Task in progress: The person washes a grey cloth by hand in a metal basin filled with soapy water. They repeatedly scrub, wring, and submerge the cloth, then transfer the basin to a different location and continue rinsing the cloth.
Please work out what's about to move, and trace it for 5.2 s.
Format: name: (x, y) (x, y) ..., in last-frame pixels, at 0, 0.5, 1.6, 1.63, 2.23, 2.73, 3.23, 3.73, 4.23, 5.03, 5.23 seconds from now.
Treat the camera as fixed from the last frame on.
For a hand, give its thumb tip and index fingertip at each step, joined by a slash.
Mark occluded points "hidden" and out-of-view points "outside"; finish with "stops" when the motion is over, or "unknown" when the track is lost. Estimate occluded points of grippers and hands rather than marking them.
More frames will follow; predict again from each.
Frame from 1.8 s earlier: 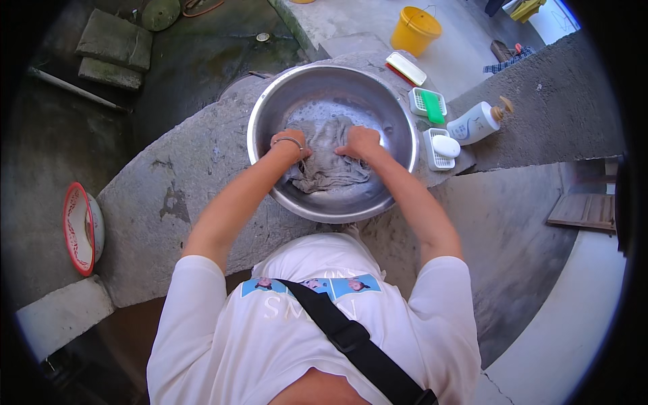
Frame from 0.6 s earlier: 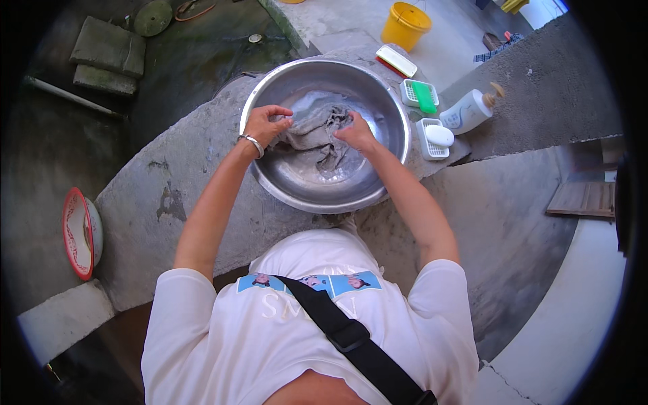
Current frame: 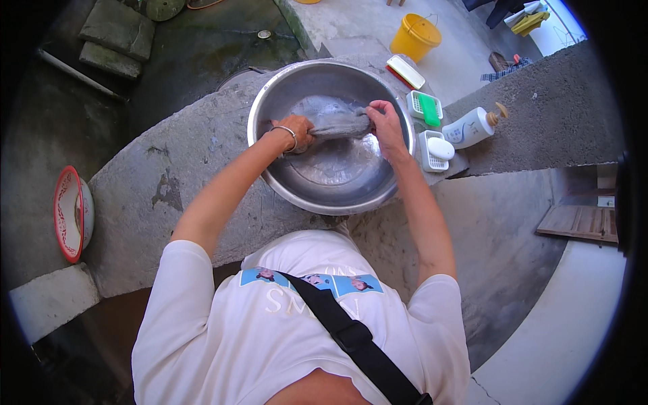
grey cloth: (334, 126) (339, 133) (306, 162) (309, 156) (313, 140) (301, 162) (308, 147) (298, 163) (318, 142) (330, 122) (305, 163)
left hand: (310, 139)/(314, 129) (314, 116)/(310, 119) (318, 109)/(328, 121) (319, 110)/(328, 122) (303, 123)/(306, 117) (311, 108)/(318, 122) (300, 119)/(298, 109) (298, 113)/(314, 120) (326, 110)/(327, 119) (321, 90)/(323, 100) (317, 96)/(328, 109)
right hand: (368, 112)/(367, 108) (380, 97)/(377, 86) (304, 109)/(307, 113) (311, 104)/(314, 109) (331, 117)/(339, 109) (288, 123)/(294, 122) (323, 117)/(329, 113) (291, 114)/(296, 120) (334, 89)/(334, 102) (348, 101)/(350, 94) (314, 112)/(316, 116)

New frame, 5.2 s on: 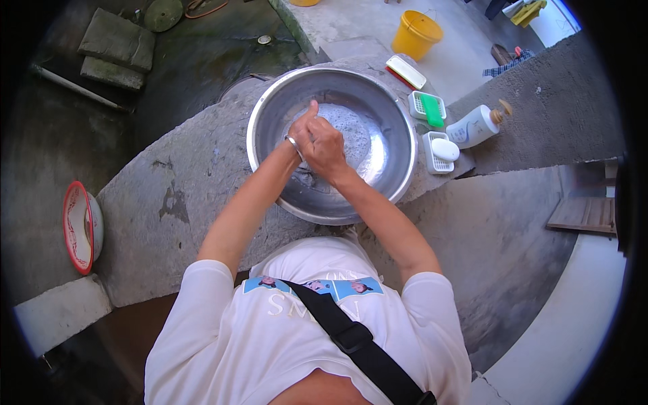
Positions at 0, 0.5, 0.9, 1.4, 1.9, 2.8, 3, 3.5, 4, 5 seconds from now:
grey cloth: (307, 172) (323, 147) (345, 129) (338, 134) (329, 144) (326, 149) (318, 143) (300, 158) (323, 153) (304, 164)
left hand: (315, 104)/(327, 116) (330, 111)/(334, 118) (315, 140)/(312, 122) (302, 114)/(287, 103) (302, 136)/(292, 122) (315, 112)/(321, 118) (299, 113)/(307, 123) (296, 112)/(306, 123) (311, 121)/(317, 127) (308, 112)/(318, 125)
right hand: (312, 121)/(315, 124) (347, 97)/(348, 111) (386, 77)/(387, 99) (383, 91)/(387, 93) (347, 120)/(349, 113) (329, 107)/(334, 110) (327, 120)/(337, 114) (290, 130)/(296, 128) (325, 109)/(329, 110) (293, 125)/(298, 125)

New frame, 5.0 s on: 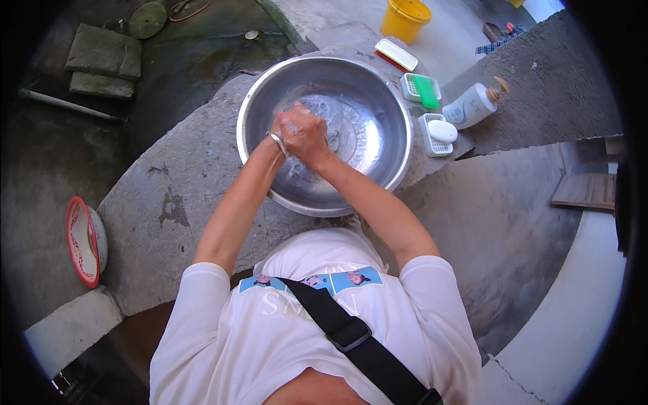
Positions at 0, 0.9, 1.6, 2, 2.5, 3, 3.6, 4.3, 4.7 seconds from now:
grey cloth: (298, 157) (292, 149) (314, 132) (310, 148) (304, 151) (313, 141) (336, 127) (315, 137) (307, 166)
left hand: (298, 104)/(309, 116) (283, 104)/(300, 113) (276, 103)/(284, 110) (283, 104)/(292, 116) (307, 114)/(313, 118) (315, 110)/(310, 115) (315, 106)/(322, 114) (292, 114)/(286, 110) (301, 98)/(312, 116)
right hand: (282, 119)/(287, 118) (278, 128)/(287, 122) (321, 100)/(334, 95) (301, 114)/(306, 113) (302, 100)/(303, 104) (312, 123)/(318, 123) (375, 112)/(388, 95) (337, 103)/(339, 93) (276, 120)/(283, 130)

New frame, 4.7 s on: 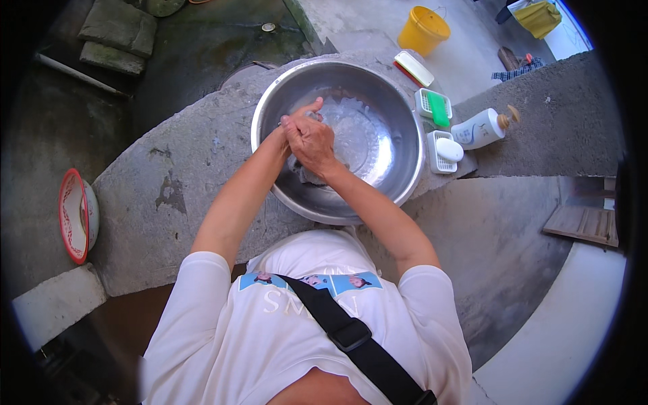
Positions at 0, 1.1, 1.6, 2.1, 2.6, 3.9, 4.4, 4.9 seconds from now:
grey cloth: (314, 167) (312, 164) (321, 146) (322, 151) (314, 162) (323, 155) (323, 143) (338, 141)
left hand: (314, 98)/(323, 117) (311, 99)/(320, 115) (307, 102)/(312, 113) (302, 95)/(312, 109) (316, 105)/(324, 119) (327, 111)/(332, 120) (323, 142)/(317, 132) (305, 119)/(298, 113)
right hand: (291, 117)/(295, 128) (296, 121)/(299, 121) (330, 91)/(339, 100) (320, 116)/(325, 111) (308, 103)/(313, 113) (320, 102)/(324, 110) (341, 120)/(342, 122) (364, 118)/(377, 96)

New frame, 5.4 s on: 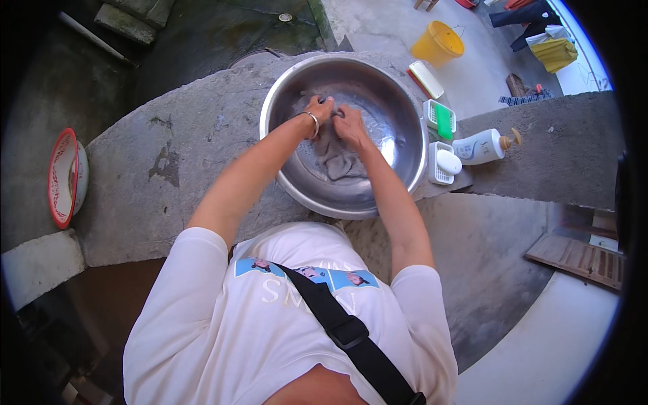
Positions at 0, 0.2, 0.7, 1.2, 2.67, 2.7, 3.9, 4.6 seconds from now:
grey cloth: (335, 150) (319, 142) (337, 139) (334, 134) (309, 122) (309, 123) (360, 123) (331, 109)
left hand: (329, 97)/(318, 98) (334, 95)/(339, 112) (332, 93)/(332, 104) (322, 99)/(320, 108) (320, 102)/(325, 113) (322, 103)/(325, 114) (328, 120)/(333, 109) (328, 106)/(305, 91)
right hand: (336, 116)/(338, 108) (313, 118)/(318, 116) (354, 93)/(358, 103) (341, 115)/(349, 112) (303, 112)/(307, 114) (304, 110)/(308, 113) (402, 95)/(408, 98) (347, 123)/(357, 109)

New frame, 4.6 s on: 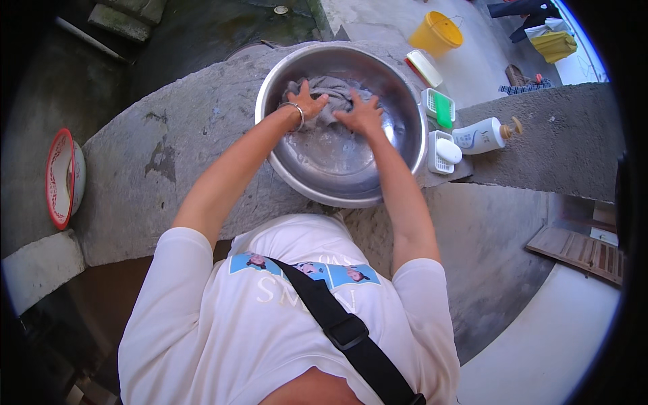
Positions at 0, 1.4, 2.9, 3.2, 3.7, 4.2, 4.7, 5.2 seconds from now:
grey cloth: (329, 99) (330, 105) (331, 111) (314, 106) (315, 101) (338, 103) (324, 99) (341, 108)
left hand: (326, 97)/(302, 81) (319, 94)/(301, 92) (308, 83)/(303, 98) (310, 80)/(324, 98) (321, 83)/(333, 95) (319, 69)/(309, 77) (304, 83)/(322, 93) (301, 89)/(301, 86)
right hand: (345, 114)/(356, 100) (342, 114)/(354, 95) (345, 104)/(358, 97) (304, 111)/(311, 104) (312, 85)/(317, 93) (356, 114)/(372, 119) (328, 84)/(325, 80) (377, 105)/(394, 93)

